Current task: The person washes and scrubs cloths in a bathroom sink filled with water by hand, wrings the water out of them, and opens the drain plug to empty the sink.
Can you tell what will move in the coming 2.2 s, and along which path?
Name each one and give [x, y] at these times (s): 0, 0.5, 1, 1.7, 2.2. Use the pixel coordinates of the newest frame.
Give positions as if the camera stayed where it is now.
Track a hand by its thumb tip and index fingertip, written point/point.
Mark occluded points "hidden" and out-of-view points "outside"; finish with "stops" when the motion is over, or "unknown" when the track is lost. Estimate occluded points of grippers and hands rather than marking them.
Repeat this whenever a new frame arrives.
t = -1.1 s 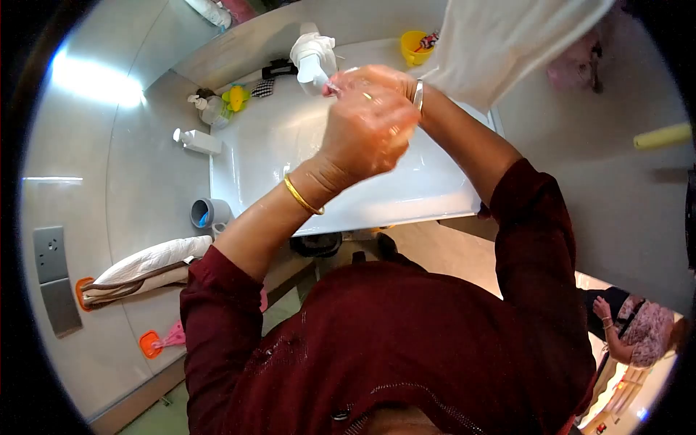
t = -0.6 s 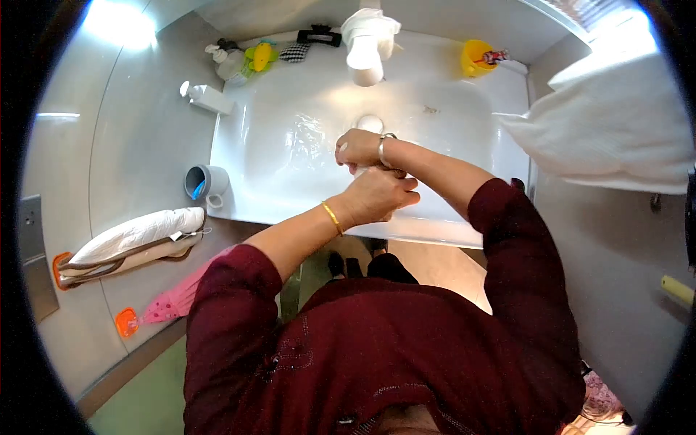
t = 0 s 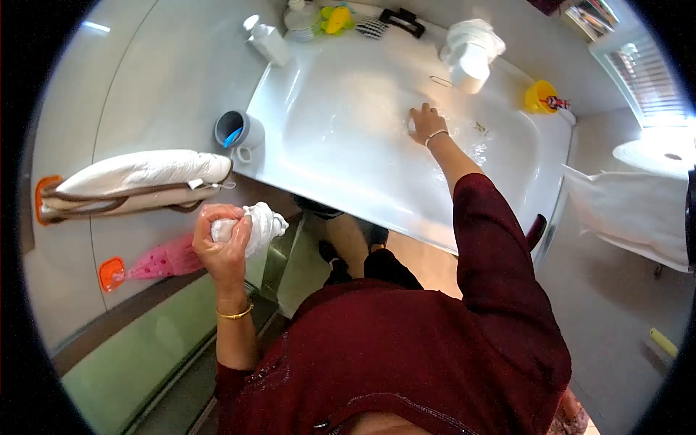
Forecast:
white cloth: [252, 227] [250, 253] [238, 261] [230, 281] [222, 291]
left hand: [245, 217]/[235, 218] [249, 247]/[240, 244] [238, 254]/[230, 253] [228, 272]/[221, 271] [219, 282]/[212, 280]
right hand: [414, 133]/[414, 113] [417, 133]/[413, 114] [412, 130]/[415, 114] [416, 158]/[420, 155] [417, 139]/[412, 130]

